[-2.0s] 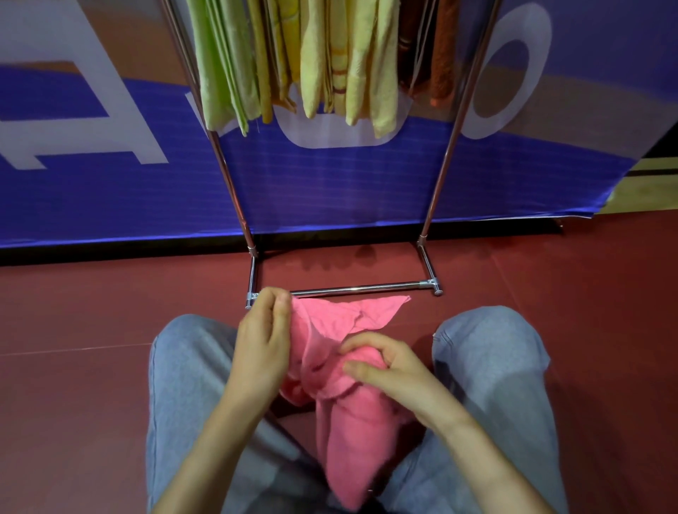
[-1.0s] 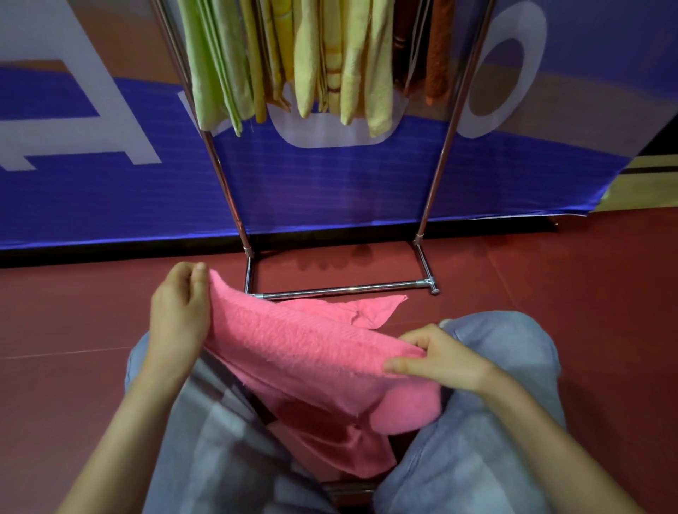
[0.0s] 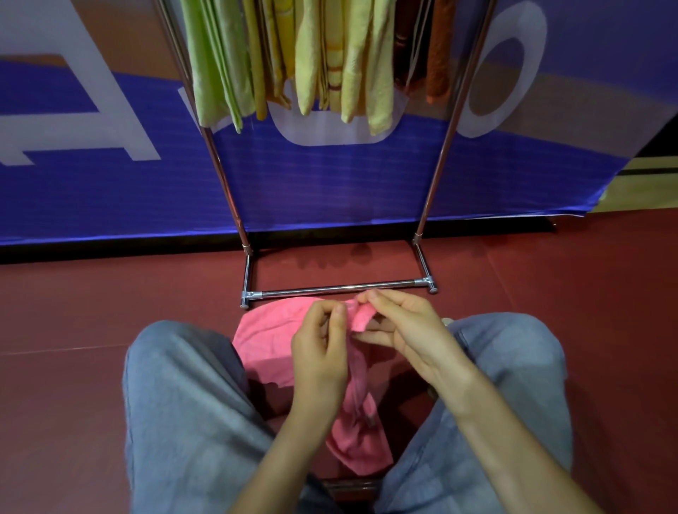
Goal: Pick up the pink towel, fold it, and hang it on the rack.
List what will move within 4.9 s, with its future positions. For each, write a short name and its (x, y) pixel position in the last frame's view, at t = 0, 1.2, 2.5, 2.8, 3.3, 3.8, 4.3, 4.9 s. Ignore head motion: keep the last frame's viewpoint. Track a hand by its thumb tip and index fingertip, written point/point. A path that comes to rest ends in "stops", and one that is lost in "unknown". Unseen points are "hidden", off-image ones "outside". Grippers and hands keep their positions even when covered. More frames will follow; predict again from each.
pink towel: (357, 392) (348, 370) (335, 279) (344, 285) (346, 338) (336, 358) (354, 331) (342, 340)
left hand: (342, 305)/(353, 313) (307, 310)/(306, 308) (250, 167)/(254, 170) (262, 173)/(262, 180) (334, 254)/(336, 256) (332, 284)/(336, 272) (320, 274)/(324, 264) (358, 246)/(352, 265)
right hand: (364, 291)/(352, 300) (406, 321)/(418, 330) (428, 167)/(427, 126) (431, 163)/(438, 128) (352, 254)/(363, 246) (361, 258)/(331, 270) (361, 271)/(363, 266) (350, 295)/(348, 289)

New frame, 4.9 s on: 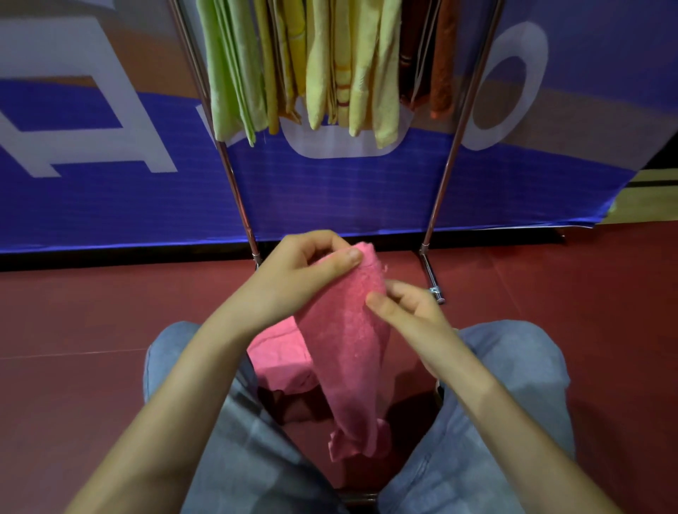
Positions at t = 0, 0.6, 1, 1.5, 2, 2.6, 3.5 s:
pink towel: (347, 339) (357, 363) (352, 368) (313, 336) (379, 345) (372, 321) (527, 100)
left hand: (363, 250)/(357, 268) (374, 279)/(381, 287) (392, 294)/(348, 315) (297, 274)/(258, 291) (402, 266)/(399, 310) (354, 256)/(352, 285) (553, 14)/(561, 27)
right hand: (355, 297)/(354, 291) (340, 325)/(346, 335) (356, 328)/(350, 322) (377, 344)/(371, 343) (376, 294)/(362, 302) (408, 263)/(389, 279) (581, 2)/(539, 30)

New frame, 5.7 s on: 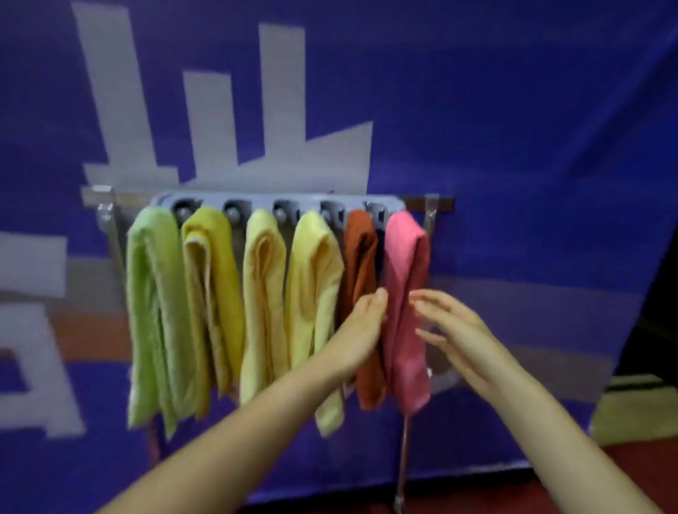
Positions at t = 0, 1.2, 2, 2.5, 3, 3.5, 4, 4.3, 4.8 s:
left hand: (378, 287)/(392, 294) outside outside outside outside outside outside outside outside
right hand: (411, 306)/(404, 298) outside outside outside outside outside outside outside outside

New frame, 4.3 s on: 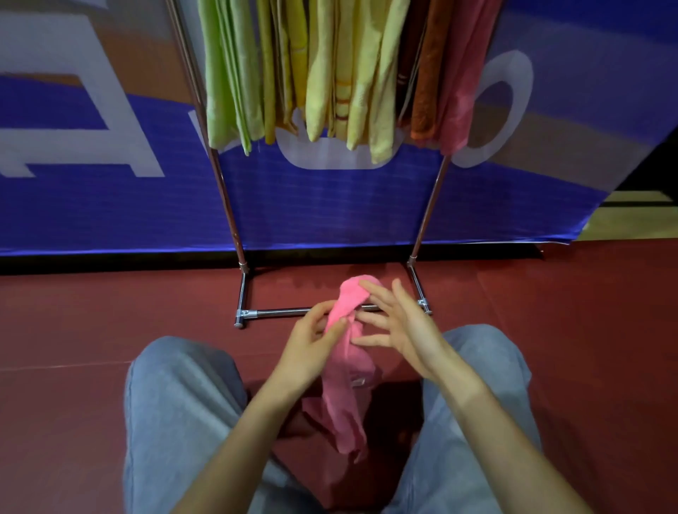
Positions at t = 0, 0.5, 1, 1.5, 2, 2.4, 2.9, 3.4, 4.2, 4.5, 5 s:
pink towel: (345, 371) (323, 385) (346, 392) (346, 393) (350, 373) (348, 378) (346, 379) (343, 377) (341, 368) (325, 354) (308, 344)
left hand: (344, 319)/(351, 304) (351, 320)/(358, 333) (371, 346)/(367, 340) (367, 338)/(359, 350) (347, 317)/(350, 342) (365, 320)/(375, 326) (354, 305)/(363, 311) (340, 306)/(340, 321) (329, 281)/(341, 298) (298, 254)/(311, 274) (259, 245)/(276, 260)
right hand: (383, 282)/(355, 278) (361, 323)/(355, 316) (358, 306)/(355, 316) (370, 318)/(379, 320) (377, 297)/(382, 282) (366, 299)/(373, 277) (353, 334)/(355, 326) (371, 314)/(368, 317) (367, 329)/(360, 327) (372, 350)/(363, 347) (394, 348)/(394, 363)

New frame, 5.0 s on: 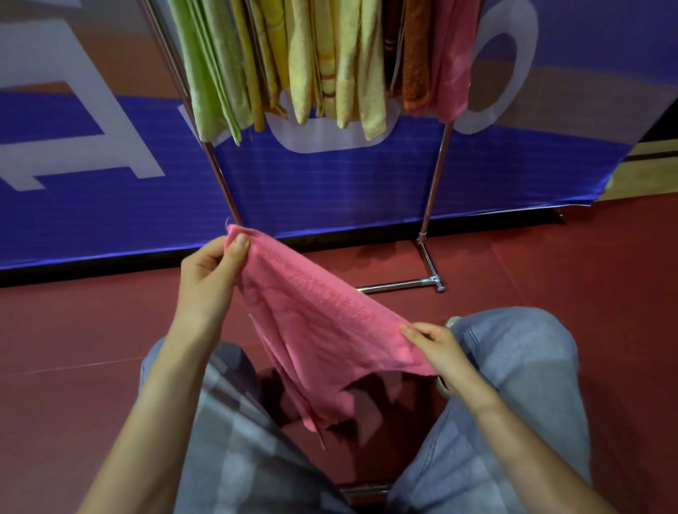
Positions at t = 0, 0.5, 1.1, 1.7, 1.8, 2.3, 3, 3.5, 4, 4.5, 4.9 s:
pink towel: (312, 329) (363, 355) (360, 349) (364, 372) (366, 376) (364, 380) (346, 380) (346, 393) (341, 385) (343, 373) (350, 327)
left hand: (245, 235)/(263, 249) (353, 335)/(363, 324) (368, 351)/(354, 317) (358, 346)/(355, 328) (366, 345)/(354, 327) (357, 345)/(356, 337) (349, 347)/(365, 345) (331, 343)/(344, 343) (306, 341)/(318, 340) (299, 338)/(301, 338) (286, 269)/(300, 265)
right hand: (398, 327)/(400, 342) (375, 306)/(371, 307) (366, 311)/(363, 312) (372, 324)/(363, 320) (371, 324)/(363, 322) (370, 336)/(361, 333) (384, 341)/(364, 314) (385, 366)/(364, 364) (383, 374)/(391, 379) (399, 325)/(413, 325) (420, 242)/(435, 237)

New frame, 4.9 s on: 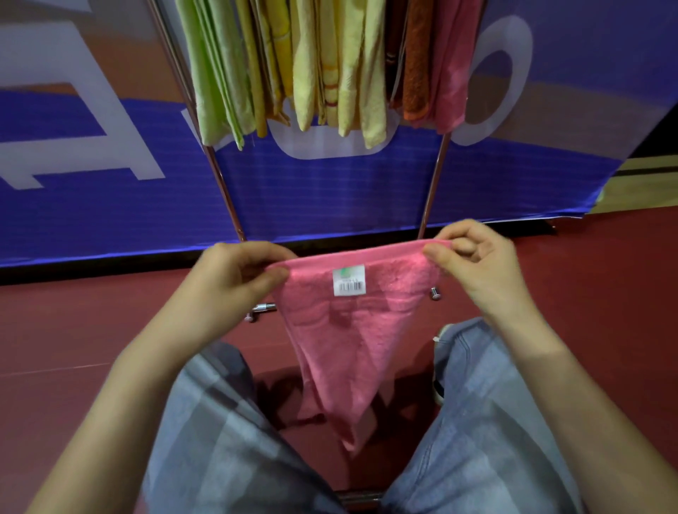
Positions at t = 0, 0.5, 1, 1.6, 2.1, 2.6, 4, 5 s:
pink towel: (350, 329) (358, 285) (348, 317) (336, 324) (339, 350) (328, 315) (327, 340) (320, 315)
left hand: (289, 270)/(303, 267) (295, 205)/(307, 199) (345, 243)/(352, 230) (308, 268)/(324, 258) (353, 286)/(340, 270) (327, 206)/(303, 226) (326, 272)/(304, 285) (340, 209)/(359, 223)
right hand: (419, 247)/(433, 242) (422, 179)/(443, 182) (359, 228)/(357, 237) (345, 285)/(340, 267) (328, 306)/(325, 300) (346, 326)/(333, 307) (379, 344)/(373, 346) (340, 225)/(314, 233)

